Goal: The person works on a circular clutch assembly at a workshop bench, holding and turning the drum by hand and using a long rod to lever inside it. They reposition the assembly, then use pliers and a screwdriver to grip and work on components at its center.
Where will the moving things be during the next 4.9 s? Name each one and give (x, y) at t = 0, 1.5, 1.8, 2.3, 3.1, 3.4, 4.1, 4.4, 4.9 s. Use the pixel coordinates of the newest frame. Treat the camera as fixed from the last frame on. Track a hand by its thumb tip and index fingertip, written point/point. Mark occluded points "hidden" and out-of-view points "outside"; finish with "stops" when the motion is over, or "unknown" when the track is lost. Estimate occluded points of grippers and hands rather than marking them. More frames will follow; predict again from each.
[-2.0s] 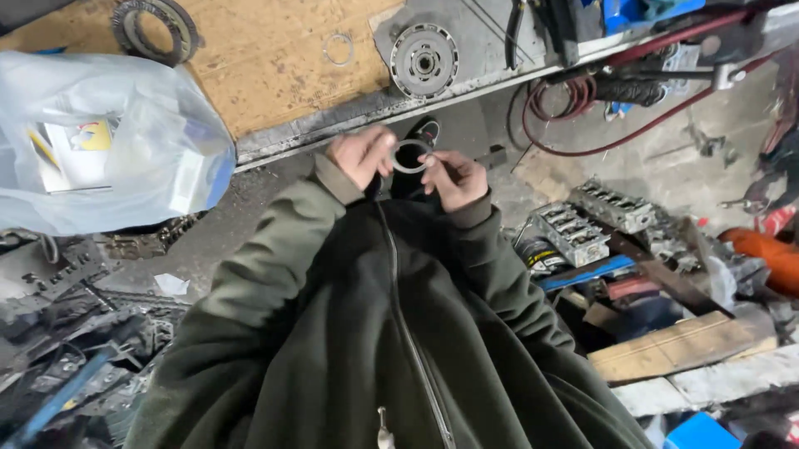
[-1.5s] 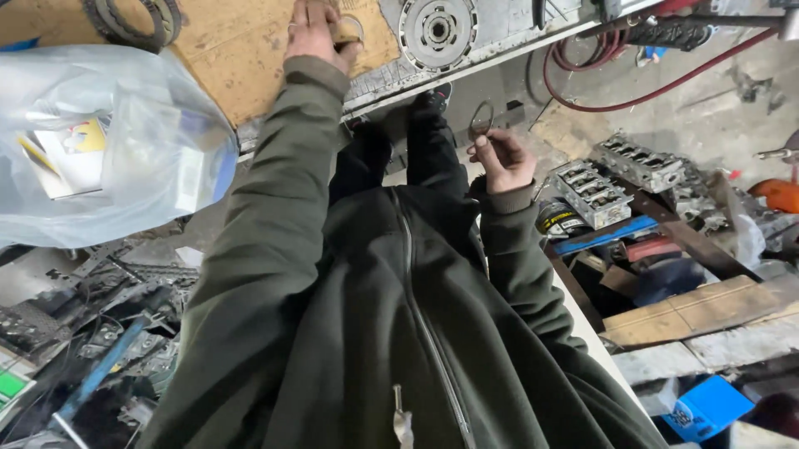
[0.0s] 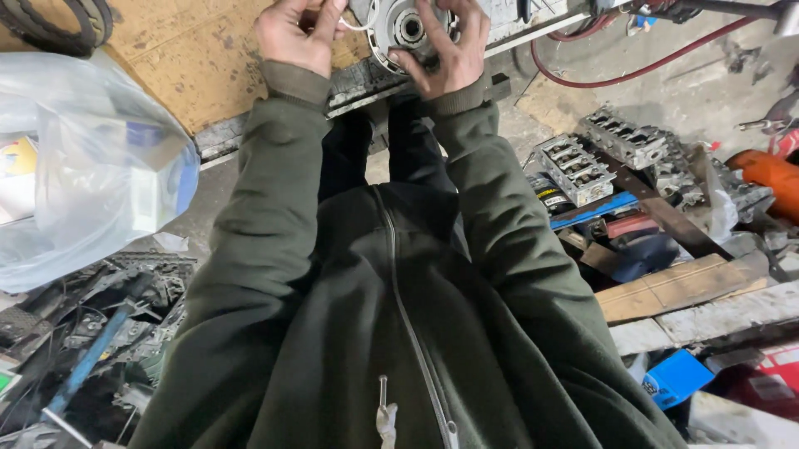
flat metal washer: (411, 26) (393, 11) (382, 8) (357, 14) (370, 25) (373, 20) (372, 34) (372, 34) hidden
thin metal snap ring: (355, 15) (349, 96) (334, 113) (300, 96) hidden hidden hidden (361, 81) (391, 38)
round metal clutch drum: (411, 27) (411, 27) (411, 27) (411, 27) (389, 19) (385, 11) (373, 19) stops
left hand: outside (346, 79)/(343, 76) (325, 110)/(317, 103) (282, 82)/(283, 88) (348, 24)/(333, 23) (354, 26)/(335, 24) (333, 33)/(314, 30) (345, 92)/(345, 85) (393, 37)/(395, 24)
right hand: (389, 54)/outside (388, 48)/(410, 5) (381, 48)/(395, 20) (388, 24)/(396, 23) (394, 30)/outside (398, 24)/outside (408, 37)/outside (378, 141)/(382, 102) (405, 45)/(408, 44)

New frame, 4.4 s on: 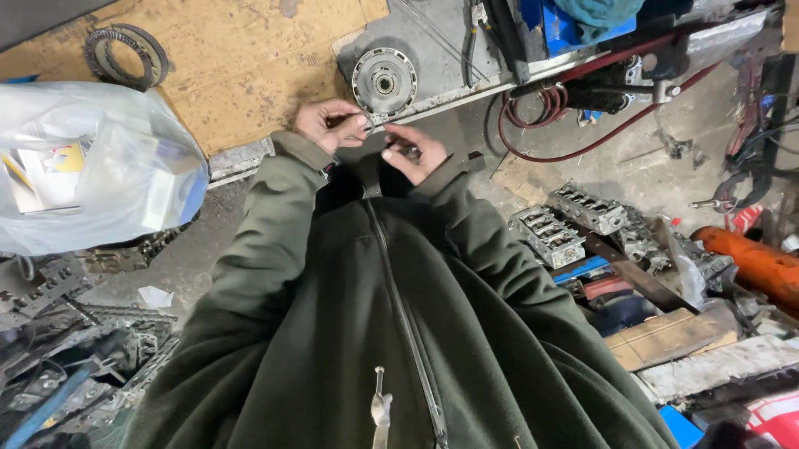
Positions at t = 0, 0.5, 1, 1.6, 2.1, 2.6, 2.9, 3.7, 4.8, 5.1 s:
thin metal snap ring: (372, 126) (399, 90) (393, 74) (394, 68) (393, 69) (391, 62) (386, 67) (386, 67) (386, 67) hidden
black and yellow snap ring pliers: (479, 35) (479, 35) (479, 35) (479, 35) (479, 35) (479, 35) (479, 35) (485, 10) (522, 80) (531, 114)
left hand: (361, 118)/(361, 115) (400, 84)/(402, 76) (393, 96)/(385, 58) (394, 100)/(388, 65) (391, 102)/(387, 61) (387, 82)/(380, 68) (379, 79)/(372, 67) (398, 83)/(373, 59) (294, 188)/(359, 91) (434, 59)/(452, 8)
right hand: (384, 153)/(389, 127) (409, 89)/(411, 91) (405, 73)/(414, 66) (402, 84)/(411, 63) (397, 90)/(403, 62) (406, 87)/(409, 70) (425, 82)/(428, 69) (468, 43)/(489, 10) (536, 84)/(502, 65) (543, 115)/(514, 100)

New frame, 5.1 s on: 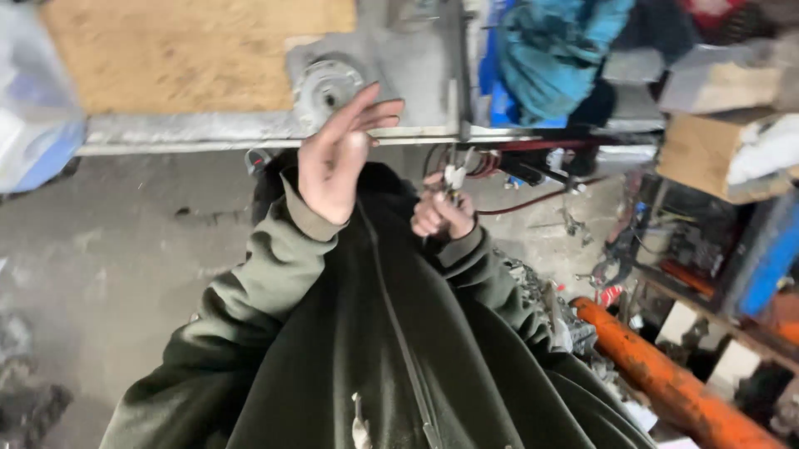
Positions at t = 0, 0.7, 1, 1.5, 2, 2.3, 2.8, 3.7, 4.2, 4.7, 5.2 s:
blue cloth rag: (558, 52) (433, 91) outside outside outside outside outside outside (84, 396) (135, 389) (45, 104)
black and yellow snap ring pliers: (451, 190) (395, 144) (374, 127) (341, 100) stops
left hand: (355, 135)/(385, 86) (352, 22)/outside outside outside outside outside outside outside/(1, 384) (173, 364)/(172, 339) (198, 388)/(211, 386) (94, 101)/(72, 72)
right hand: (461, 195)/(437, 173) (426, 129)/(456, 91) (474, 117)/(374, 81) (224, 237)/(232, 265) (53, 367)/(27, 351) (24, 363)/outside (88, 254)/(88, 268) outside/(9, 445) (99, 381)/(54, 378) (170, 426)/(74, 412) (338, 115)/(360, 73)

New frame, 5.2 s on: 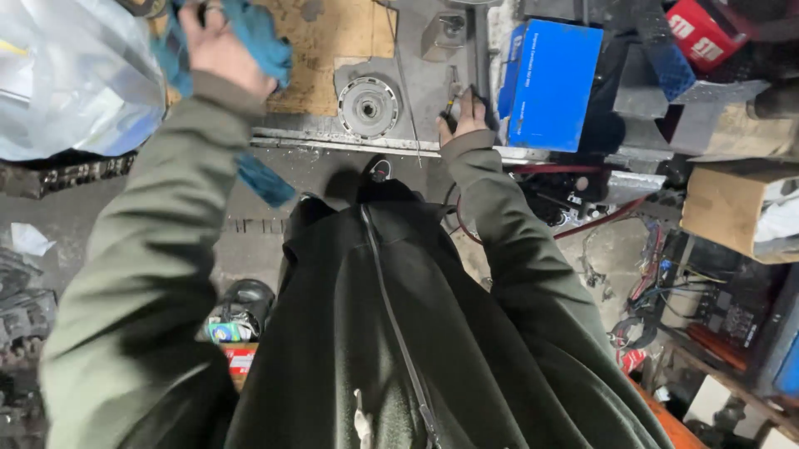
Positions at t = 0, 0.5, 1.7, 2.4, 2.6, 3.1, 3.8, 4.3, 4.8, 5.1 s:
thin metal snap ring: hidden hidden (383, 98) (383, 98) (383, 98) (386, 104) (386, 98) (386, 91) (392, 127) (392, 132)
round metal clutch drum: (368, 107) (377, 96) (384, 82) (379, 83) (379, 85) (388, 95) stops
black and yellow snap ring pliers: (454, 100) (465, 96) (424, 99) (436, 110) (429, 118) (434, 136) (435, 169) (452, 143) (456, 151) (456, 151)
left hand: (256, 61)/(249, 33) (392, 117)/(370, 85) (382, 118)/(381, 84) (377, 107)/(381, 82) (376, 99)/(379, 85) (384, 89)/(374, 80) (372, 83)/(365, 79) (375, 81)/(387, 79) (387, 116)/(389, 111) (391, 117)/(391, 119)
right hand: (439, 119)/(468, 86) (453, 120)/(475, 92) (408, 131)/(404, 95) (442, 136)/(440, 99) (441, 141)/(433, 106) (430, 159)/(431, 134) (431, 200)/(412, 168) (451, 161)/(452, 126) (457, 165)/(450, 127) (458, 161)/(449, 126)

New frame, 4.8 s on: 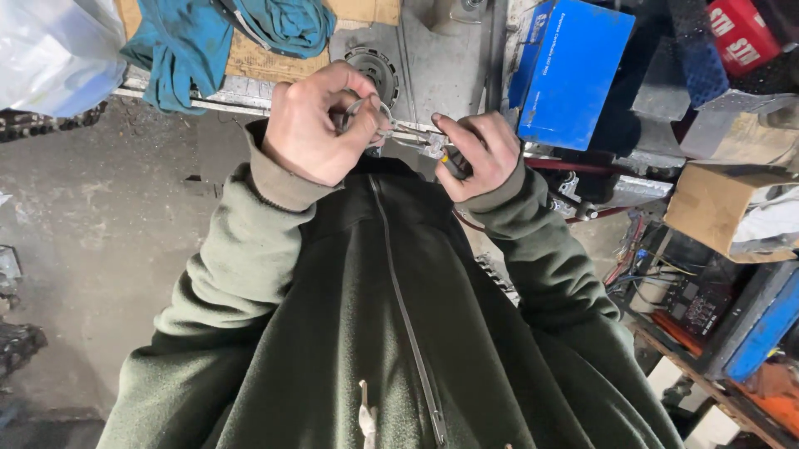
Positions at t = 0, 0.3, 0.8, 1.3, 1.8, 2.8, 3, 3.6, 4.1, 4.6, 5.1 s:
thin metal snap ring: (372, 121) (372, 126) (373, 128) (364, 117) (363, 147) (369, 103) (371, 104) (376, 105) stops
black and yellow snap ring pliers: (442, 148) (443, 148) (444, 145) (429, 137) (426, 155) (428, 127) (420, 127) stops
left hand: (369, 106)/(372, 100) (374, 107)/(374, 109) (377, 110)/(376, 107) (389, 136)/(381, 110) (389, 161)/(382, 142) (353, 100)/(358, 75) (355, 116)/(362, 82) (361, 117)/(363, 86) (377, 148)/(369, 88) (369, 138)/(371, 89) (369, 136)/(381, 96)
right hand: (446, 158)/(439, 119) (448, 155)/(438, 118) (448, 152)/(435, 107) (429, 148)/(425, 104) (435, 154)/(421, 122) (436, 149)/(445, 108) (428, 150)/(437, 108) (427, 149)/(439, 106) (425, 151)/(436, 100) (429, 167)/(433, 108) (431, 159)/(432, 122)

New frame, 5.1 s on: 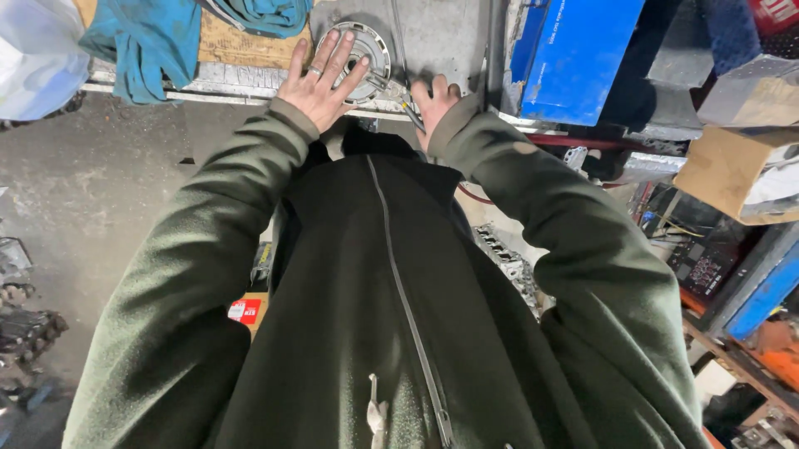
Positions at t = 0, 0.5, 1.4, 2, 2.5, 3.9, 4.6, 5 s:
black and yellow snap ring pliers: (402, 96) (406, 97) (416, 80) (415, 74) (410, 78) (410, 87) (412, 97) (411, 98)
left hand: (353, 107)/(362, 61) (360, 105)/(354, 48) (344, 113)/(341, 56) (347, 115)/(368, 75) (328, 108)/(361, 84) (321, 109)/(360, 96) (316, 114)/(363, 95) (320, 106)/(363, 96)
right hand: (419, 128)/(418, 88) (425, 131)/(422, 95) (435, 119)/(435, 69) (438, 110)/(429, 58) (437, 108)/(420, 56) (442, 118)/(429, 72) (434, 137)/(432, 86) (440, 138)/(433, 85)

